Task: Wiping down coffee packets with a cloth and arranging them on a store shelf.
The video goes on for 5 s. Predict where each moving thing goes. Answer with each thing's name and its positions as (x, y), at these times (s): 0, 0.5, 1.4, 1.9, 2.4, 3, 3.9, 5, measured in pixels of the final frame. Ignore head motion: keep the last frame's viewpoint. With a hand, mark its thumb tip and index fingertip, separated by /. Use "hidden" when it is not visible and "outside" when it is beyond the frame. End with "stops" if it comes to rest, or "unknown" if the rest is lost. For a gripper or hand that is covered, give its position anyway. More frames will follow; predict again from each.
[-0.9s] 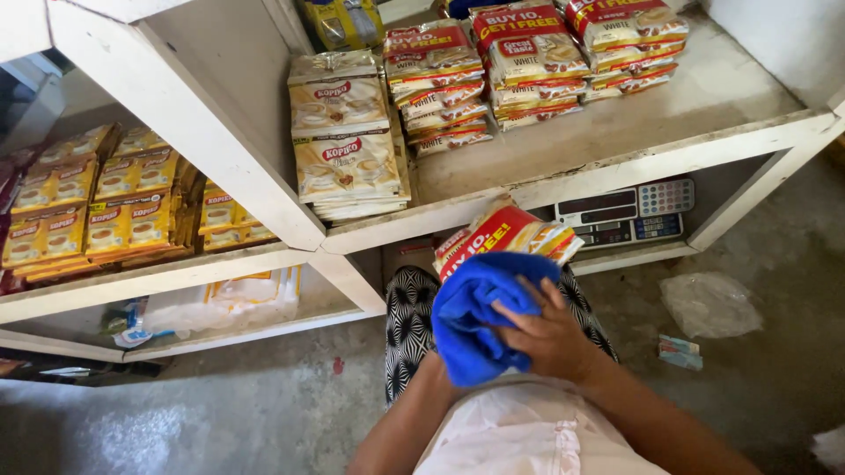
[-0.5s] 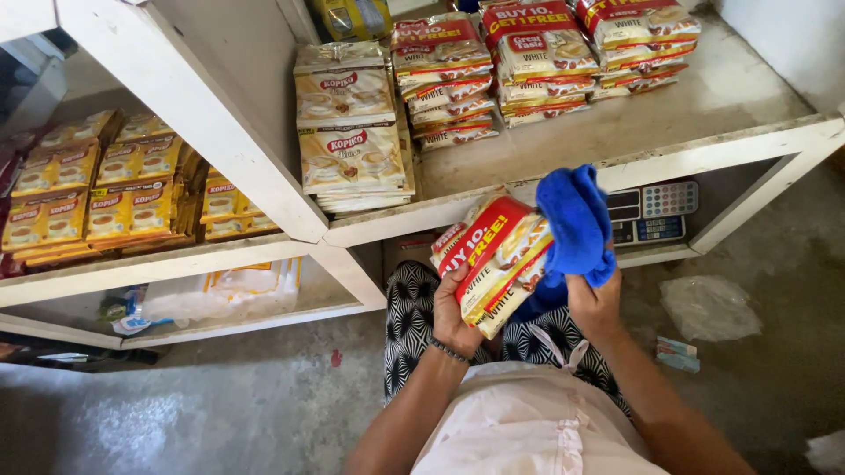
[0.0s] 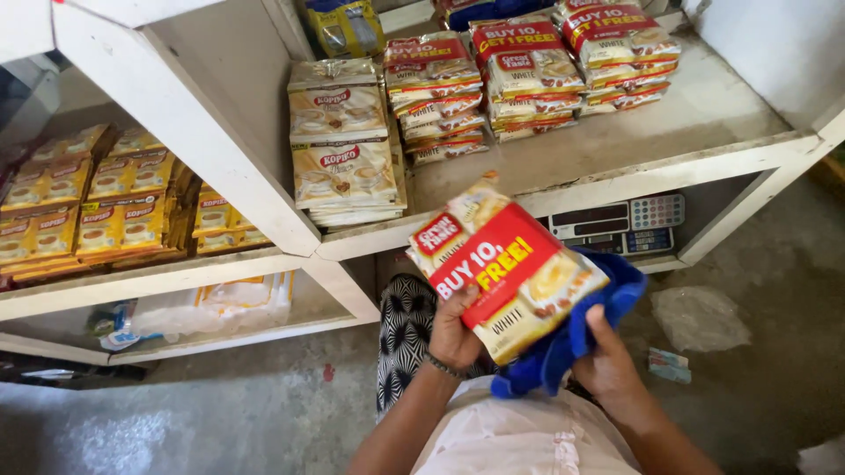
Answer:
blue cloth: (581, 332) (614, 355) (593, 355) (668, 363) (775, 292) (711, 26) (657, 47) (702, 28)
Great Taste White coffee packet bundle with red band: (504, 268) (560, 288) (554, 297) (632, 265) (812, 175) outside (627, 20) (624, 15)
left hand: (476, 297)/(477, 277) (535, 301)/(531, 283) (532, 303)/(530, 291) (598, 279)/(602, 245) (498, 170)/(491, 158) (503, 174)/(489, 178) (510, 175)/(485, 184) (515, 170)/(504, 152)
right hand: (593, 314)/(567, 303) (612, 328)/(606, 314) (601, 327)/(584, 325) (685, 330)/(679, 309) outside outside (673, 4)/(675, 9) (721, 14)/outside

